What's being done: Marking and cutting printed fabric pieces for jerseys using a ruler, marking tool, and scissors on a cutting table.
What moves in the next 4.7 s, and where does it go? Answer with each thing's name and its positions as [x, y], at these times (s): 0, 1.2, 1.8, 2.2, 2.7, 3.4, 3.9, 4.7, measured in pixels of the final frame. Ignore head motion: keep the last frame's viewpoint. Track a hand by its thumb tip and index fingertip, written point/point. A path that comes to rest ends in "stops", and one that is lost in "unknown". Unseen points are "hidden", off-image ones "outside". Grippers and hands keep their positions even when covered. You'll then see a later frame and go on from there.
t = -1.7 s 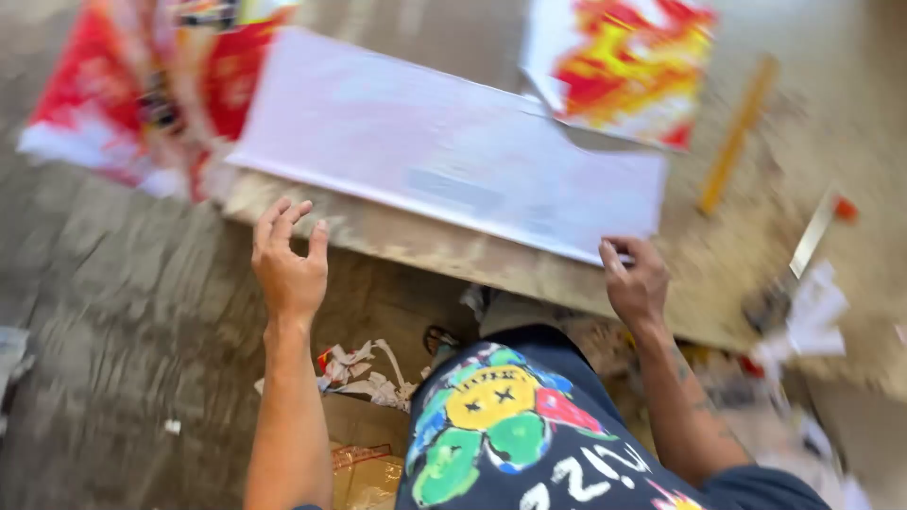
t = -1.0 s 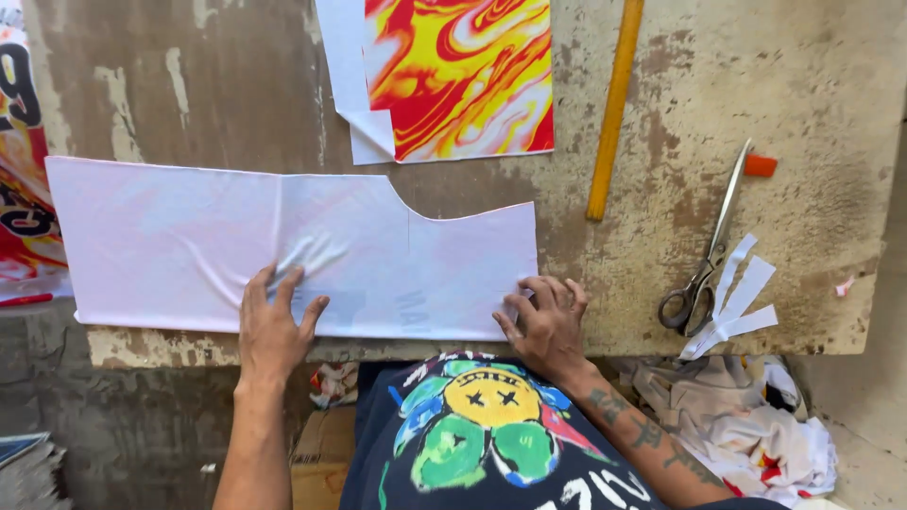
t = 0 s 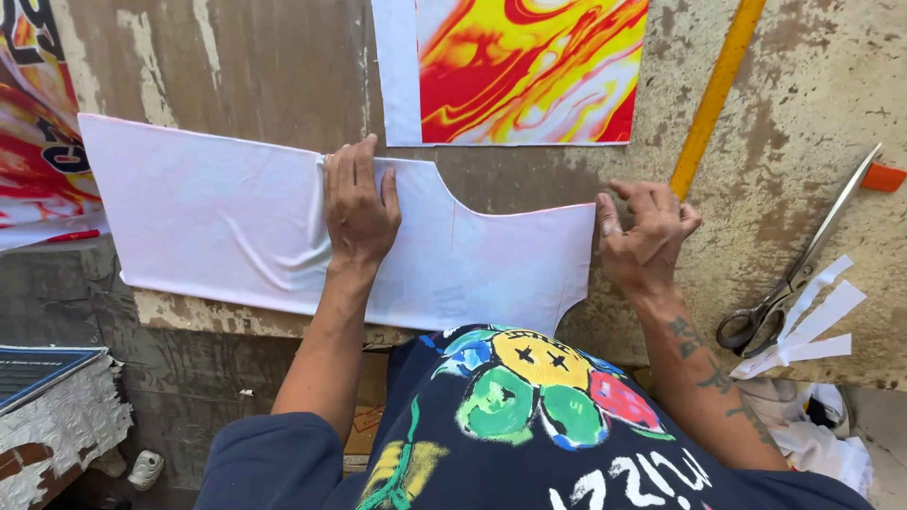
folded white jersey panel: [323, 234] [381, 170] [362, 148] [362, 157] [371, 140] [384, 161] [373, 143] [364, 134]
left hand: [389, 170]/[373, 136] [401, 79]/[391, 80] [376, 140]/[338, 96] [368, 79]/[352, 31] [368, 52]/outside [431, 84]/[410, 32] [378, 34]/outside [481, 138]/[459, 72]
right hand: [596, 196]/[609, 183] [613, 149]/[619, 147] [551, 237]/[579, 197] [545, 243]/[579, 199] [538, 245]/[579, 198] [556, 216]/[597, 169] stops

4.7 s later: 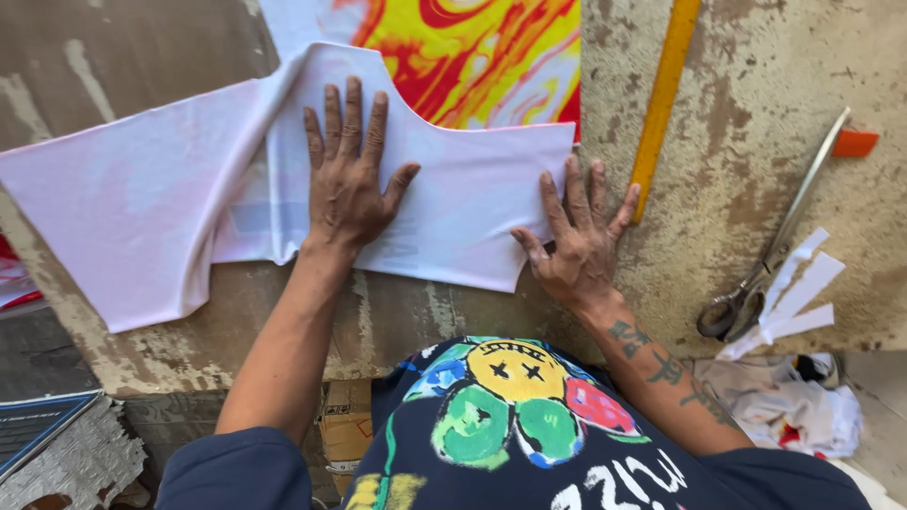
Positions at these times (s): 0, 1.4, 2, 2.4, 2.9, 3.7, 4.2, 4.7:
folded white jersey panel: [291, 177] [312, 193] [287, 181] [287, 181] [287, 181] [287, 181] [287, 181] [303, 178]
orange marking chalk: [855, 144] [855, 144] [855, 144] [855, 144] [807, 121] [727, 81] [452, 10] [539, 242]
left hand: [420, 162]/[381, 95] [323, 76]/[296, 33] [427, 155]/[390, 87] [427, 158]/[390, 90] [404, 136]/[369, 80] [412, 133]/[388, 76] [406, 131]/[372, 81] [296, 83]/[273, 38]
right hand: [511, 228]/[544, 175] [515, 219]/[546, 167] [514, 197]/[544, 130] [514, 205]/[545, 138] [818, 133]/[851, 94] [767, 62]/[779, 51] [471, 0]/[482, 1] [541, 250]/[545, 244]

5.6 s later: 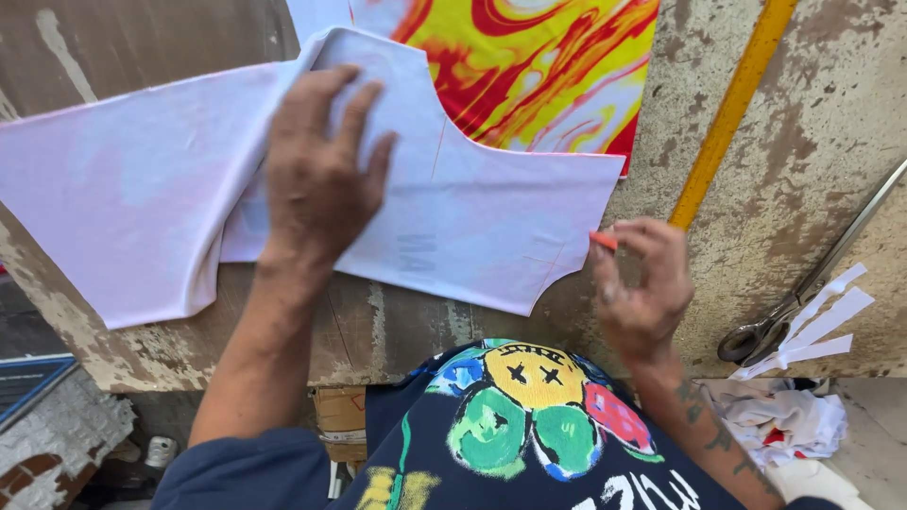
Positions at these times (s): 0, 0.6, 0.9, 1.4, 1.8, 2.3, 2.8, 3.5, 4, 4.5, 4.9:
yellow wooden ruler: [727, 116] [727, 116] [727, 116] [727, 116] [727, 116] [727, 116] [727, 116] [727, 116] [531, 86] [309, 16] outside
orange marking chalk: [604, 241] [413, 59] [409, 56] [445, 104] [472, 139] [634, 166] [571, 148] [715, 232] [540, 216] [463, 222] [429, 195]
left hand: [390, 126]/[374, 82] [452, 152]/[403, 72] [447, 148]/[399, 70] [454, 153]/[401, 72] [465, 152]/[406, 71] [481, 160]/[418, 78] [570, 227]/[555, 155] [404, 123]/[405, 90] [366, 100]/[373, 60] [370, 90]/outside [367, 74]/outside
right hand: [598, 242]/[610, 236] [432, 53]/[461, 62] [427, 48]/[456, 59] outside [490, 145]/[481, 134] [654, 171]/[646, 161] [590, 159]/[584, 143] [683, 194]/[736, 184] [510, 179]/[516, 185] [506, 201]/[471, 191] [435, 198]/[443, 185]

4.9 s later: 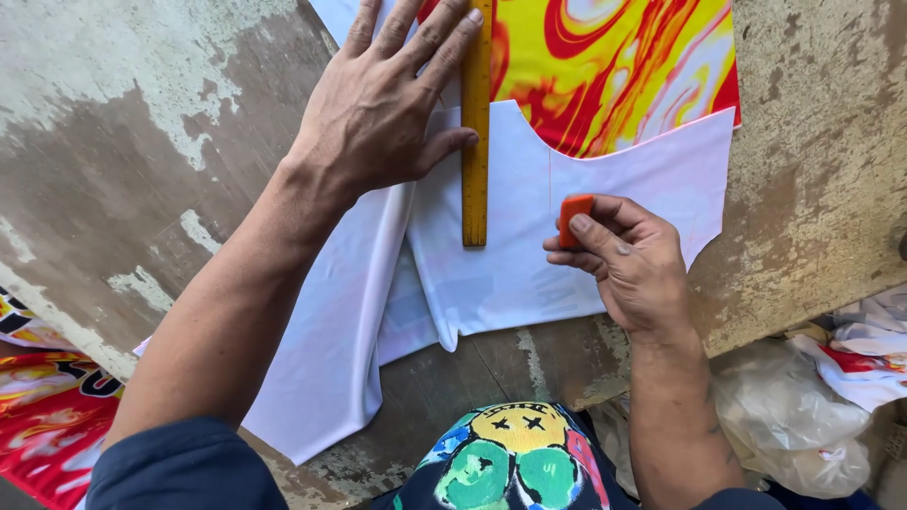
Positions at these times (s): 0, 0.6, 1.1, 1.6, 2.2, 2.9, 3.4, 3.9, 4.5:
folded white jersey panel: [422, 252] [422, 252] [422, 252] [422, 252] [422, 252] [422, 252] [422, 252] [421, 291] [485, 392]
red and yellow marbled fabric piece: [588, 54] [588, 54] [588, 54] [588, 54] [588, 54] [588, 54] [588, 54] [598, 88] [719, 116]
yellow wooden ruler: [476, 92] [456, 89] [435, 44] outside outside outside hidden hidden hidden
orange marking chalk: [574, 221] [531, 61] [496, 85] outside outside outside outside [869, 3] [867, 170]
left hand: [477, 137]/[476, 14] [473, 140]/[468, 15] [464, 138]/[467, 12] [474, 108]/outside outside outside outside [423, 318]/[382, 281] [678, 301]/[669, 273]
right hand: [577, 221]/[573, 206] [520, 46]/[538, 63] [490, 76]/[517, 82] outside outside outside outside [729, 67]/[744, 20] [861, 174]/[872, 164]

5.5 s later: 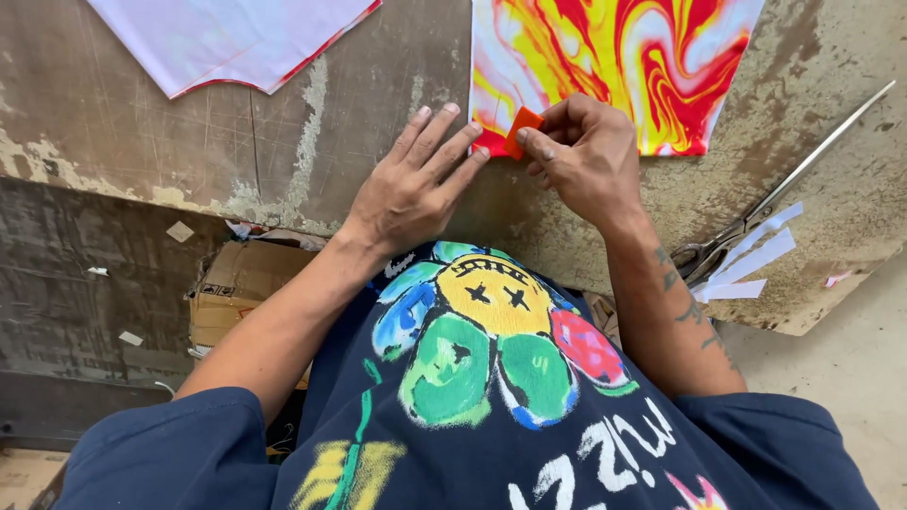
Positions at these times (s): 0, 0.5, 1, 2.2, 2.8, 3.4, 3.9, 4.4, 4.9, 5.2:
red and yellow marbled fabric piece: [602, 60] [602, 60] [602, 60] [602, 60] [608, 30] [518, 102] stops
orange marking chalk: [523, 132] [503, 143] [515, 117] outside [704, 50] [780, 138] [780, 138] hidden hidden hidden
large metal scissors: [758, 213] [758, 213] [758, 213] [758, 213] [758, 213] [754, 216] [716, 299] [489, 279] [492, 256] [490, 257]
left hand: [469, 175]/[489, 149] [456, 171]/[488, 152] [471, 167]/[488, 151] [497, 140]/[496, 116] outside [497, 162]/[521, 119] [452, 97]/[457, 24] [479, 130]/[477, 37] stops
right hand: [524, 132]/[536, 133] [497, 142]/[515, 142] [509, 112]/[533, 115] outside unknown

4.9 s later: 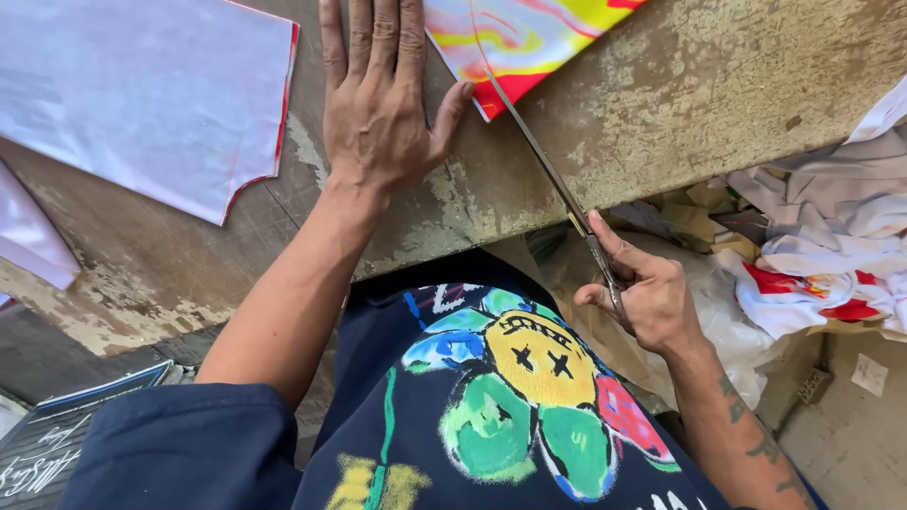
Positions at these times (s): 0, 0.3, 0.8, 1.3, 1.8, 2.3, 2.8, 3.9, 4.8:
large metal scissors: [570, 205] [566, 205] [538, 195] [504, 198] [466, 171] [458, 97] [480, 23] [524, 144] [582, 258]
left hand: [475, 81]/outside [477, 78]/outside [478, 87]/outside [471, 61]/outside [459, 38]/outside [456, 45]/outside [449, 21]/outside outside [327, 9]/outside
right hand: [576, 299]/[593, 221] [569, 299]/[587, 222] [539, 292]/[562, 218] [491, 291]/[523, 217] [438, 261]/[485, 197] [458, 196]/[478, 147] [485, 147]/[497, 94] [526, 283]/[548, 201] [533, 330]/[587, 275]

